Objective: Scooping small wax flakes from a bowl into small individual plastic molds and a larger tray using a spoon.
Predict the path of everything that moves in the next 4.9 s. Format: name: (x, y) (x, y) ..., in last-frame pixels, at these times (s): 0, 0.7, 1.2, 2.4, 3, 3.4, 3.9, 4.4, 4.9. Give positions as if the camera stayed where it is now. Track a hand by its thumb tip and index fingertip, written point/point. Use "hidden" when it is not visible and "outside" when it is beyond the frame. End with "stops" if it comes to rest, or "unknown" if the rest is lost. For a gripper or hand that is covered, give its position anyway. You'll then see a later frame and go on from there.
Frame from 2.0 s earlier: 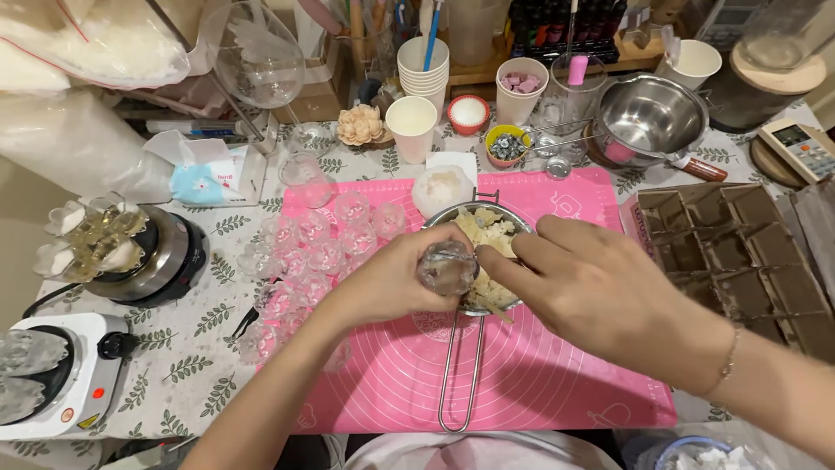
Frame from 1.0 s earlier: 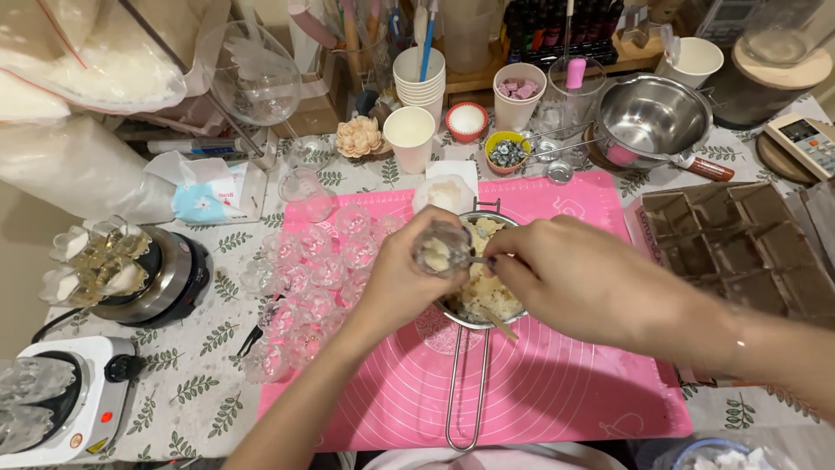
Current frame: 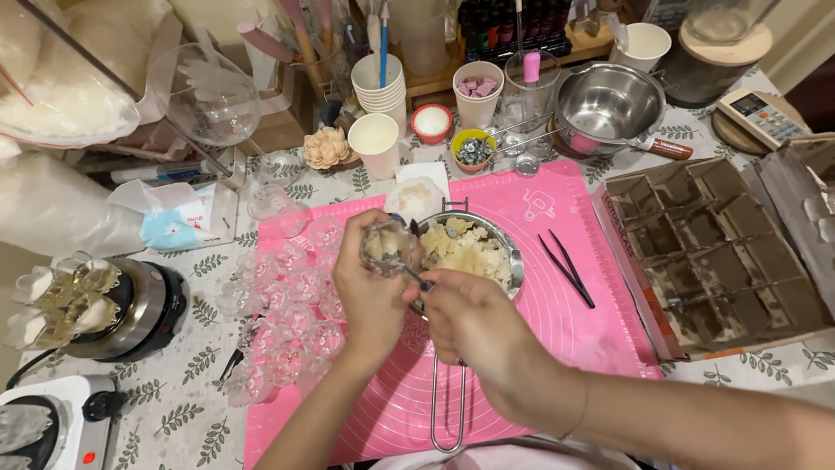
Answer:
small metal spoon: (415, 275) (422, 261) (426, 255) (511, 280) (461, 277) (435, 279) (533, 256) (495, 294) (483, 309)
clear flower-shaped cup: (388, 247) (394, 232) (390, 228) (383, 281) (419, 256) (410, 252) (363, 274) (362, 300) (346, 334)
left hand: (409, 257)/(391, 220) (414, 260)/(377, 212) (408, 251)/(379, 190) (414, 283)/(386, 253) (439, 280)/(403, 232) (431, 273)/(389, 227) (392, 282)/(355, 256) (391, 310)/(349, 279) (379, 343)/(337, 326)
right hand: (431, 296)/(415, 305) (435, 276)/(424, 284) (449, 268)/(429, 279) (537, 305)/(526, 289) (489, 292)/(469, 303) (452, 293)/(442, 304) (553, 280)/(547, 273) (526, 329)/(520, 309) (509, 341)/(504, 323)

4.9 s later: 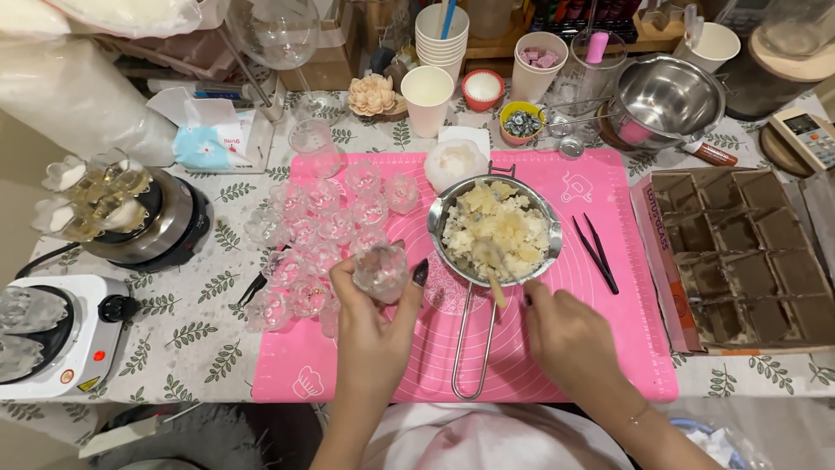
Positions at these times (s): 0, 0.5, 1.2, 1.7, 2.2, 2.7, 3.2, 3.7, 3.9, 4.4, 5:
small metal spoon: (511, 274) (517, 278) (528, 275) (530, 272) (545, 267) (558, 246) (556, 246) (544, 251) (554, 261) (525, 269) (573, 251)
clear flower-shaped cup: (381, 270) (393, 281) (394, 276) (410, 261) (416, 259) (422, 265) stops
flat wooden stick: (496, 289) (496, 289) (496, 289) (496, 289) (496, 289) (496, 289) (444, 226) (438, 205) (434, 200) stops
left hand: (413, 284)/(373, 262) (425, 294)/(386, 269) (426, 294)/(385, 264) (421, 286)/(400, 238) (420, 284)/(403, 238) (437, 307)/(420, 245) (433, 239)/(432, 226) (431, 197)/(424, 197) (439, 210)/(419, 185) (424, 248)/(395, 206) (427, 265)/(422, 247)
right hand: (532, 308)/(531, 290) (535, 312)/(533, 297) (543, 310)/(542, 292) (550, 309)/(548, 294) (562, 307)/(560, 287) (586, 283)/(582, 269) (585, 285)/(576, 272) (568, 286)/(565, 271) (571, 291)/(574, 285) (544, 313)/(550, 293) (591, 293)/(592, 281)

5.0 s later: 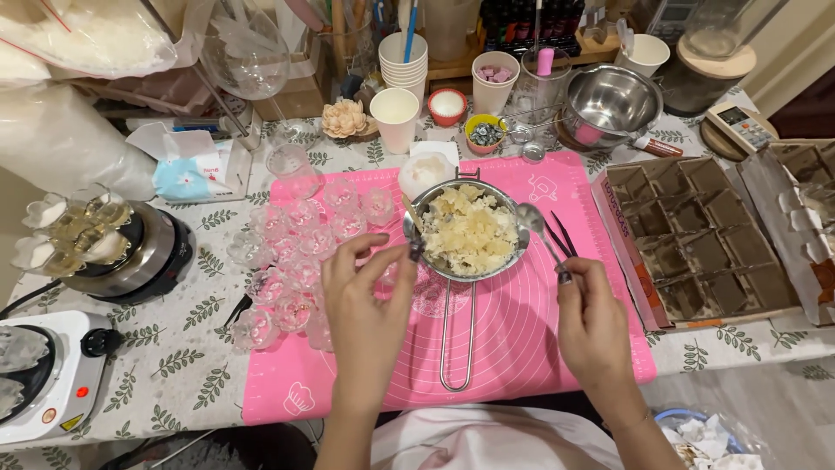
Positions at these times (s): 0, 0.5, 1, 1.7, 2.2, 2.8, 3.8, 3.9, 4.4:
small metal spoon: (547, 243) (752, 260) outside (634, 265) outside outside outside (831, 261) (551, 265)
clear flower-shaped cup: hidden hidden hidden hidden hidden outside (823, 154) (727, 199) (482, 262)
left hand: (409, 265)/(402, 248) (574, 300)/(557, 218) (709, 218)/(751, 162) (329, 271)/(320, 239) (818, 222)/outside outside (816, 192)/outside (729, 241)/(758, 164) (508, 281)/(480, 231)
right hand: (567, 281)/(567, 269) (767, 296)/(757, 293) outside (657, 299)/(651, 289) outside outside outside outside/(830, 299) (624, 308)/(606, 276)

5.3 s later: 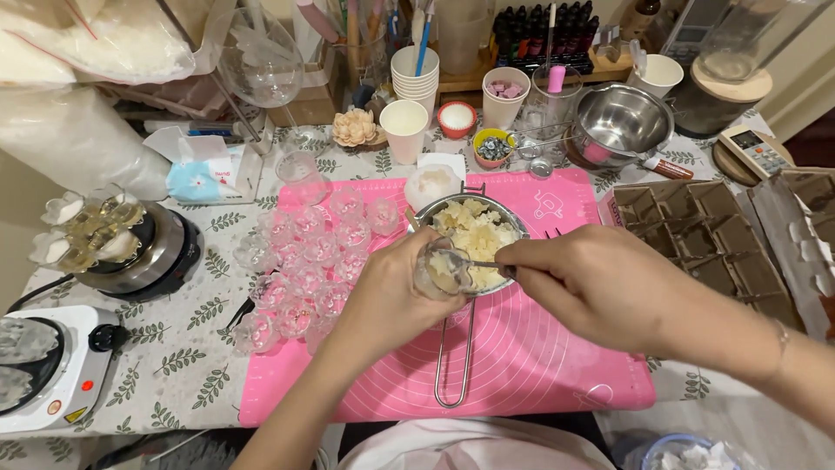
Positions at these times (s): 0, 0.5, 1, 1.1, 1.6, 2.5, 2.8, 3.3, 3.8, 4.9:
small metal spoon: (485, 264) (477, 269) (470, 266) (470, 254) (478, 197) (485, 210) (488, 203) (480, 177) (475, 197) (510, 190)
clear flower-shaped cup: (442, 270) (434, 283) (428, 289) (428, 266) (440, 192) (445, 219) (447, 216) (444, 196) (443, 208) (406, 196)
left hand: (461, 295)/(441, 247) (446, 320)/(452, 286) (423, 331)/(450, 308) (419, 317)/(456, 288) (419, 192)/(433, 175) (438, 183)/(449, 224) (450, 178)/(450, 220) (440, 146)/(457, 188) (442, 173)/(439, 180) (387, 167)/(416, 196)
right hand: (527, 283)/(503, 260) (521, 272)/(499, 263) (500, 262)/(474, 262) (497, 254)/(474, 250) (507, 198)/(490, 201) (516, 213)/(494, 206) (523, 211)/(503, 201) (507, 185)/(501, 168) (503, 203)/(487, 190) (546, 212)/(536, 197)

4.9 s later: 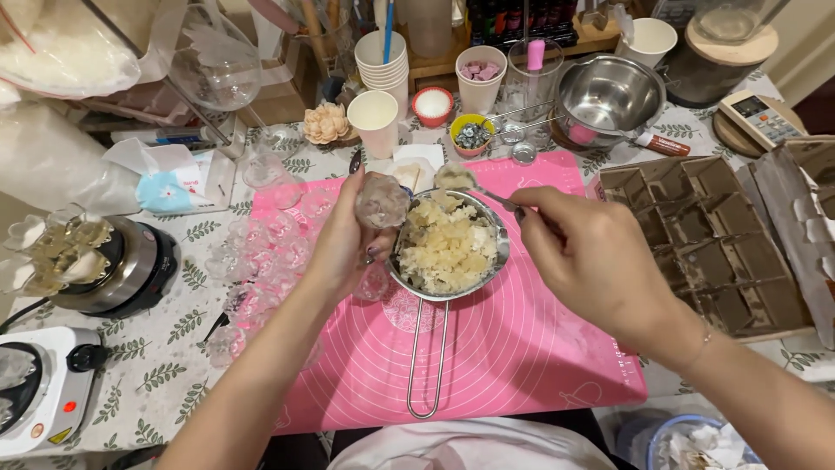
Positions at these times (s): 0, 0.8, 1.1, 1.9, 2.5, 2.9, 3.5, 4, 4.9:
small metal spoon: (489, 195) (438, 225) (436, 221) (444, 223) (448, 224) (442, 228) (497, 237) (432, 239) (467, 220)
clear flower-shaped cup: (382, 202) (401, 200) (403, 202) (408, 207) (403, 206) (403, 212) (378, 228) (401, 242) (416, 216)
left hand: (359, 173)/(394, 201) (370, 186)/(404, 180) (372, 194)/(403, 177) (374, 197)/(403, 181) (368, 193)/(398, 184) (371, 196)/(404, 189) (347, 205)/(380, 203) (387, 203)/(417, 221) (394, 184)/(424, 205)
right hand: (528, 219)/(519, 201) (461, 242)/(443, 243) (454, 235)/(439, 236) (464, 234)/(446, 242) (477, 243)/(451, 242) (464, 239)/(442, 240) (515, 253)/(507, 238) (461, 263)/(451, 246) (509, 219)/(493, 224)

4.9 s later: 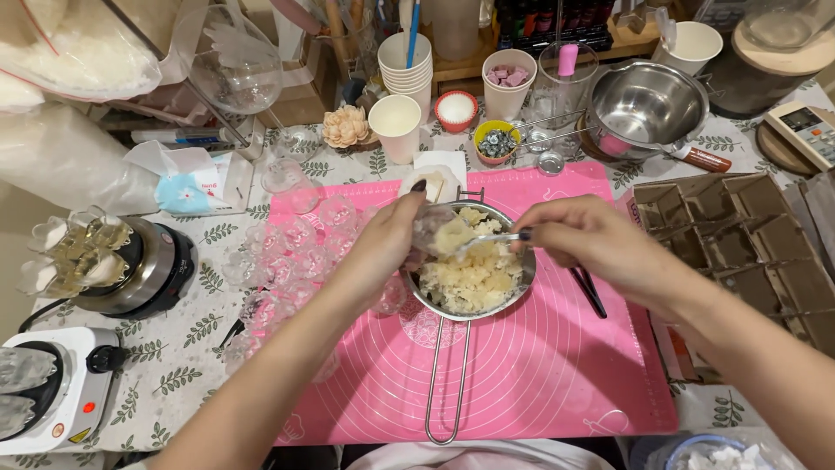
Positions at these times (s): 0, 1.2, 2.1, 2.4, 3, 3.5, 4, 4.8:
small metal spoon: (491, 238) (460, 247) (470, 251) (453, 251) (458, 239) (523, 250) (497, 315) (494, 314)
clear flower-shaped cup: (437, 231) (420, 240) (418, 243) (427, 262) (430, 255) (397, 224) (361, 269) (383, 308)
left hand: (416, 199)/(446, 220) (404, 206)/(434, 220) (388, 210)/(413, 219) (418, 225)/(433, 246) (424, 218)/(439, 234) (376, 198)/(400, 210) (323, 273)/(360, 245) (346, 307)/(384, 281)
right hand: (535, 238)/(518, 242) (490, 256)/(472, 255) (506, 269)/(498, 251) (489, 277)/(473, 248) (487, 260)/(480, 237) (544, 260)/(534, 243) (520, 343)/(518, 325) (515, 351)/(513, 331)

